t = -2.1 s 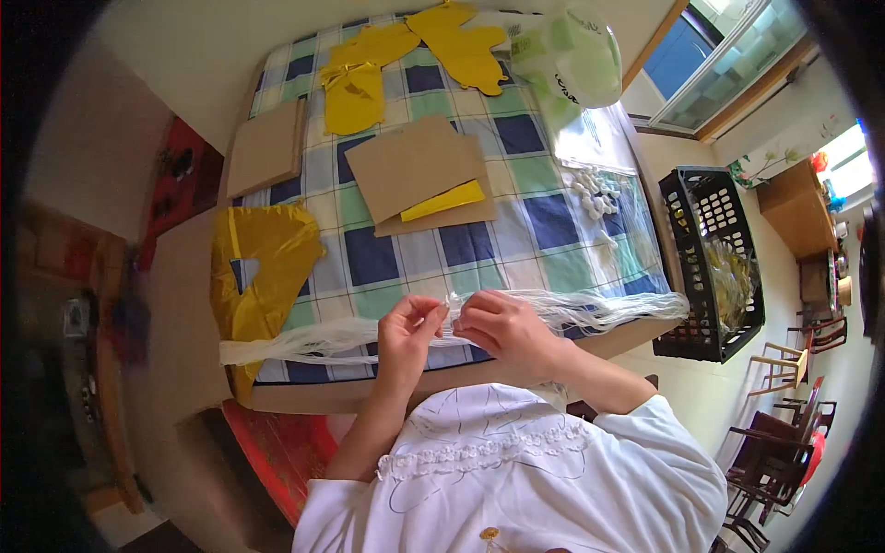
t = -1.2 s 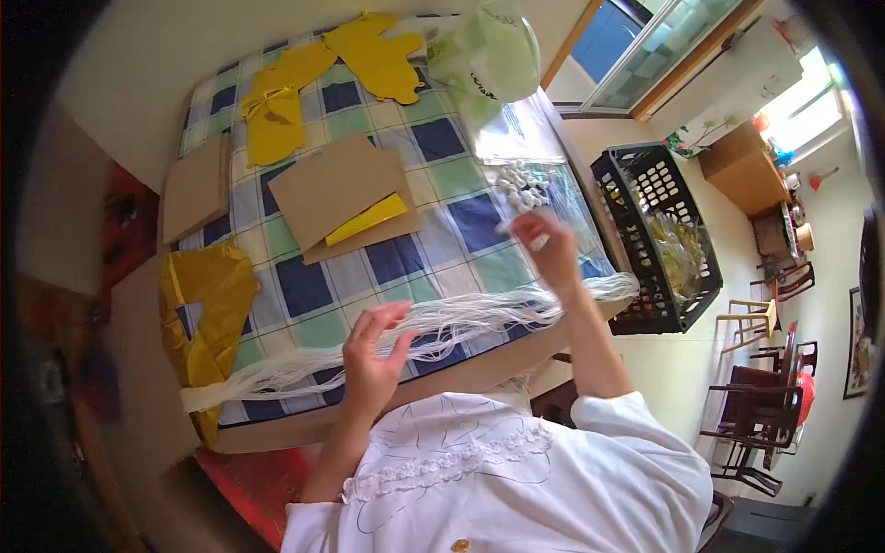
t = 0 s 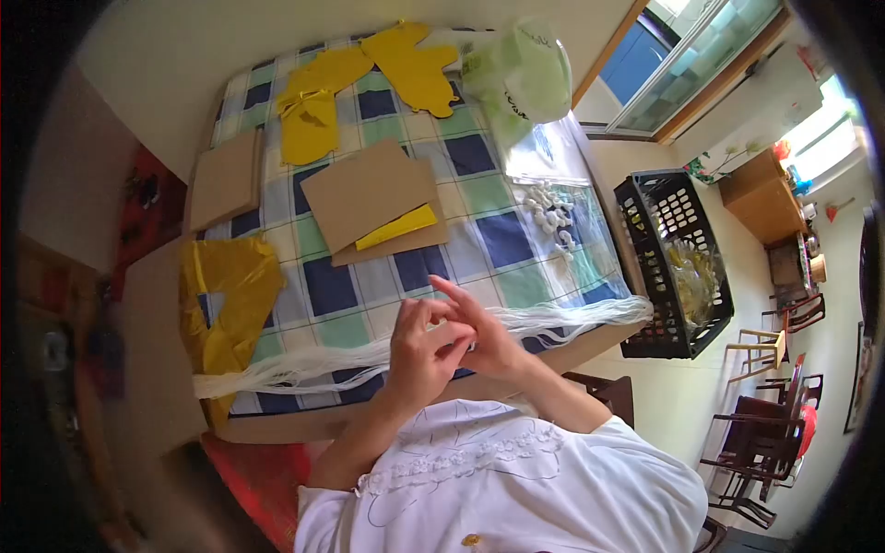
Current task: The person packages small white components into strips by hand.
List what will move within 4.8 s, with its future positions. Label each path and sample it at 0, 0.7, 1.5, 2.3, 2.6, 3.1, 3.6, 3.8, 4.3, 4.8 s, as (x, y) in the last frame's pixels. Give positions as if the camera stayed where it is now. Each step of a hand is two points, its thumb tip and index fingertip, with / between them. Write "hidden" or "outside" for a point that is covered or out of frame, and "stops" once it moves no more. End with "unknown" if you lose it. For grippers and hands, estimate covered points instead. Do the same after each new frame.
white string coil: (440, 329) (404, 356) (420, 366) (413, 401) (406, 403) (414, 391) (406, 359) (401, 356) (398, 363) (400, 355)
left hand: (465, 337)/(462, 331) (395, 346)/(399, 343) (410, 385)/(413, 365) (398, 414)/(406, 394) (394, 418)/(403, 393) (403, 397)/(402, 364) (400, 363)/(397, 357) (405, 363)/(404, 361) (390, 350)/(407, 351) (392, 353)/(401, 338)
right hand: (438, 344)/(428, 284) (427, 380)/(415, 372) (438, 391)/(432, 369) (427, 378)/(415, 366) (427, 360)/(416, 351) (423, 351)/(412, 342) (428, 352)/(412, 343) (416, 365)/(401, 348) (424, 369)/(420, 364) (418, 356)/(418, 349)

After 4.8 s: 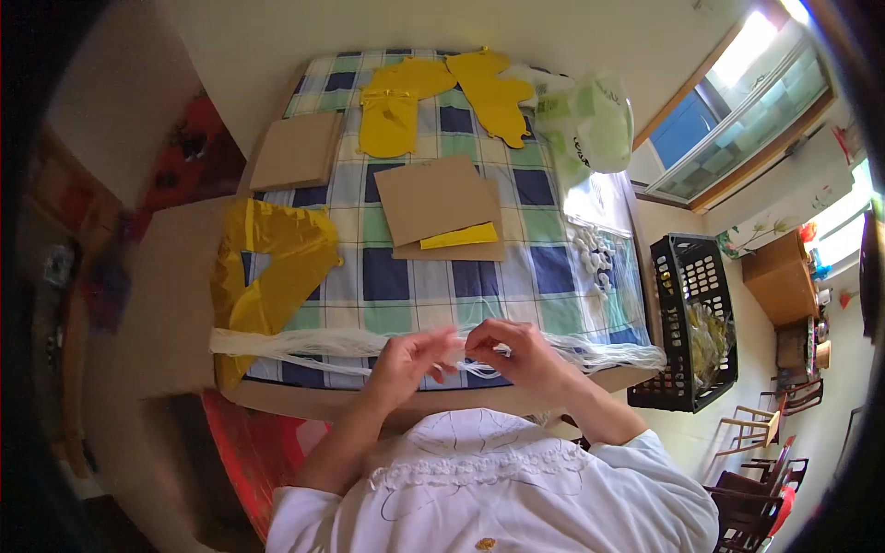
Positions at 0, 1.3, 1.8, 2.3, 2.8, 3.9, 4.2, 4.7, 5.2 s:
white string coil: (458, 347) (470, 343) (606, 294) (583, 300) stops
white string coil: hidden hidden hidden hidden (482, 331) (450, 348) (451, 340) (453, 354) (469, 365)
left hand: (448, 345)/(456, 334) (461, 352)/(458, 348) (476, 349)/(482, 338) (475, 306)/(470, 306) (499, 331)/(500, 331) (453, 323)/(449, 313) (447, 342)/(453, 333) (444, 363)/(448, 355) (462, 381)/(472, 359)
right hand: (474, 352)/(474, 345) (471, 337)/(472, 331) (592, 291)/(595, 286) (599, 287)/(597, 280) (486, 337)/(477, 343) (470, 395)/(462, 382) (471, 403)/(471, 380) (472, 389)/(476, 362) (482, 372)/(484, 351)

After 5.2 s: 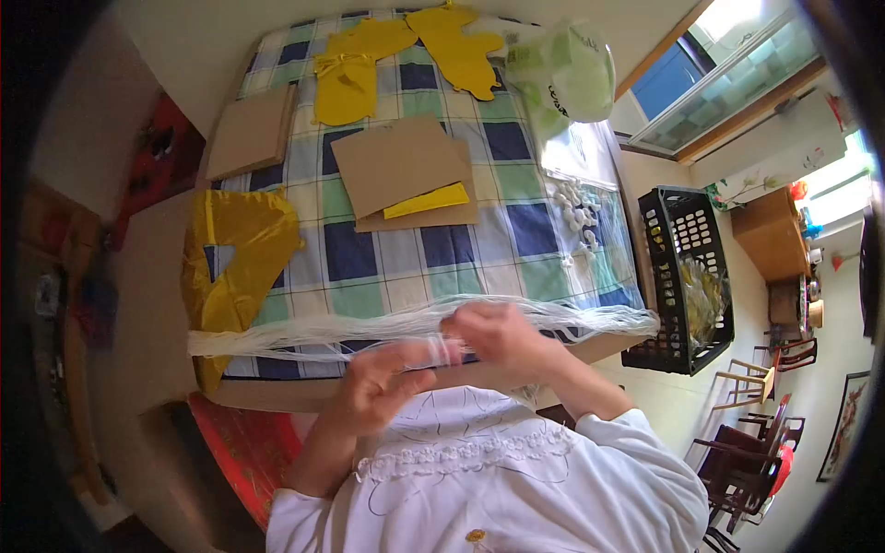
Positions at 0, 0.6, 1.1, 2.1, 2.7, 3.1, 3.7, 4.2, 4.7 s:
white string coil: (440, 350) (410, 310) (424, 303) (446, 332) (436, 324) (441, 322) (442, 315) (452, 319) (456, 320)
left hand: (433, 369)/(442, 344) (412, 344)/(407, 321) (429, 326)/(436, 304) (432, 332)/(439, 328) (423, 322)/(424, 316) (428, 326)/(428, 319) (436, 322)/(432, 320) (444, 331)/(445, 324) (448, 327)/(447, 320)
right hand: (457, 355)/(456, 332) (454, 357)/(450, 332) (448, 331)/(438, 325) (460, 339)/(457, 333) (448, 361)/(442, 351) (442, 353)/(438, 343) (448, 310)/(441, 304) (451, 317)/(449, 310) (460, 328)/(462, 322)

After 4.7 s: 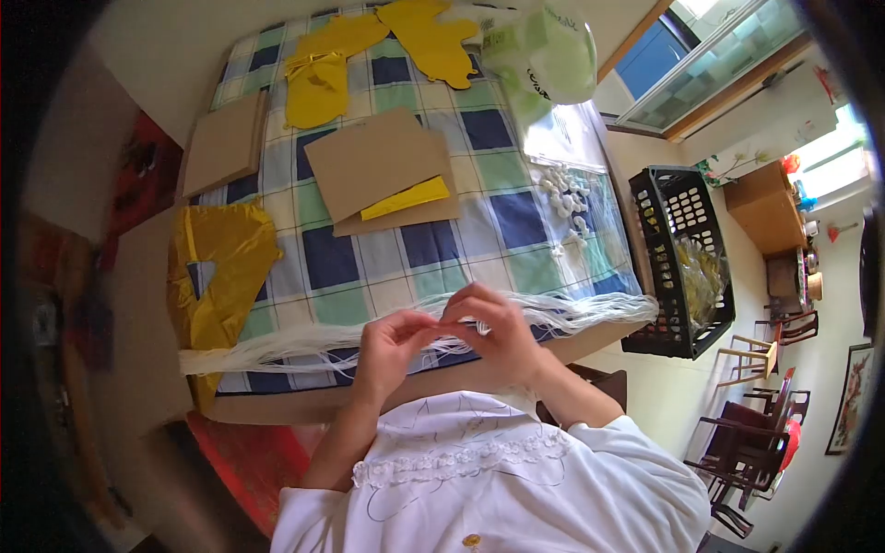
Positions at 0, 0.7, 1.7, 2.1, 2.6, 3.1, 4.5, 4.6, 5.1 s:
white string coil: (442, 322) (519, 242) (541, 226) stops
white string coil: hidden hidden (418, 323) (402, 337) (388, 346) (404, 347) (379, 314) (410, 375) (417, 349)
left hand: (433, 330)/(432, 322) (437, 320)/(440, 304) (413, 322)/(409, 319) (341, 305)/(346, 301) (364, 362)/(371, 369) (383, 362)/(388, 368) (378, 336)/(385, 336) (391, 372)/(402, 380) (404, 354)/(409, 360)
right hand: (445, 332)/(447, 325) (522, 251)/(522, 243) (436, 342)/(434, 274) (434, 331)/(418, 336) (440, 329)/(424, 317) (452, 325)/(438, 317) (416, 353)/(411, 335) (421, 346)/(419, 327) (425, 344)/(421, 334)

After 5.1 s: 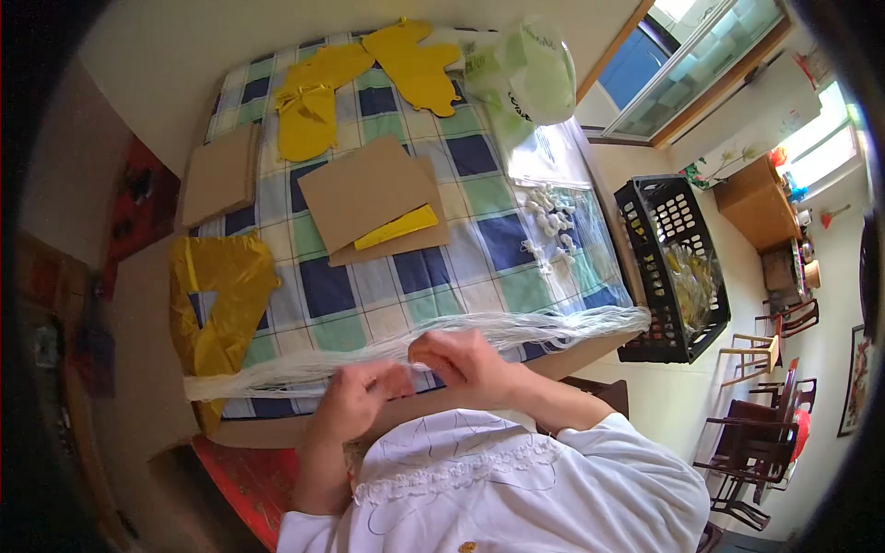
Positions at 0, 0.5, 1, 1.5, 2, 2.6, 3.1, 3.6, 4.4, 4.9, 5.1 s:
white string coil: (412, 371) (386, 334) (389, 338) (401, 363) (405, 359) (419, 354) (411, 343) (410, 342) (569, 254) (572, 248) hidden
left hand: (401, 376)/(406, 381) (387, 343)/(399, 348) (401, 373)/(402, 352) (405, 373)/(413, 365) (408, 362)/(413, 362) (408, 361)/(412, 353) (403, 345)/(405, 343) (404, 343)/(403, 341) (410, 351)/(410, 345) (411, 355)/(411, 350) (417, 355)/(417, 349)
right hand: (419, 365)/(415, 356) (428, 386)/(419, 378) (429, 376)/(422, 368) (437, 353)/(428, 342) (422, 367)/(413, 358) (441, 357)/(440, 349) (423, 367)/(420, 359) (418, 361)/(420, 354) (574, 262)/(577, 258) (572, 255)/(576, 239) (539, 264)/(536, 249)

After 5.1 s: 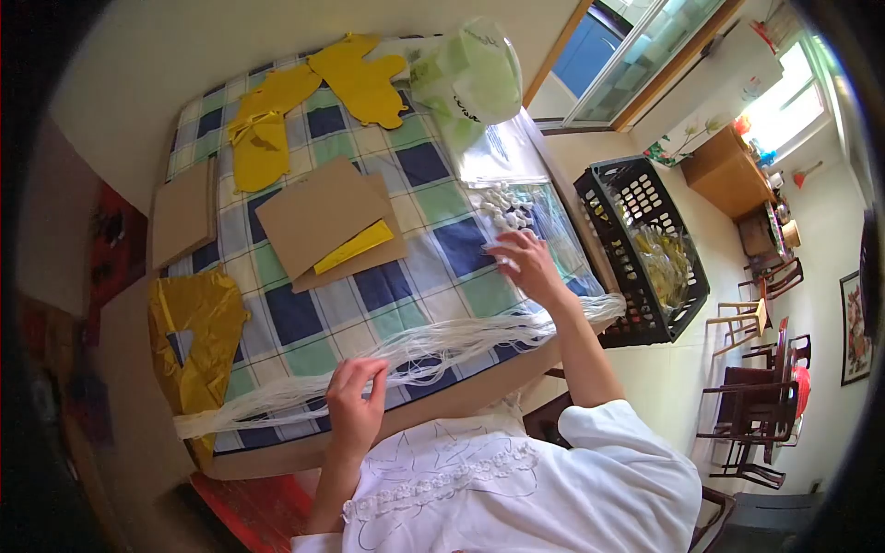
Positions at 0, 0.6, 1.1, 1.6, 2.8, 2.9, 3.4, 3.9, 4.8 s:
white string coil: hidden (429, 356) (411, 351) (330, 374) (410, 378) (385, 352) (387, 357) (367, 367) (392, 387)
long bundle of white strings: (411, 358) (411, 358) (411, 358) (377, 366) (354, 382) stops
left hand: (384, 372)/(383, 366) (417, 361)/(414, 355) (428, 356)/(429, 348) (298, 371)/(309, 371) (398, 391)/(413, 395) (373, 348)/(389, 339) (375, 357)/(396, 355) (346, 401)/(370, 377) (390, 408)/(395, 377)
right hand: (499, 265)/(494, 251) (448, 351)/(452, 344) (400, 367)/(391, 312) (381, 387)/(347, 322) (411, 346)/(406, 346) (410, 357)/(402, 356) (397, 342)/(392, 339) (380, 320)/(378, 315) (392, 340)/(387, 335)

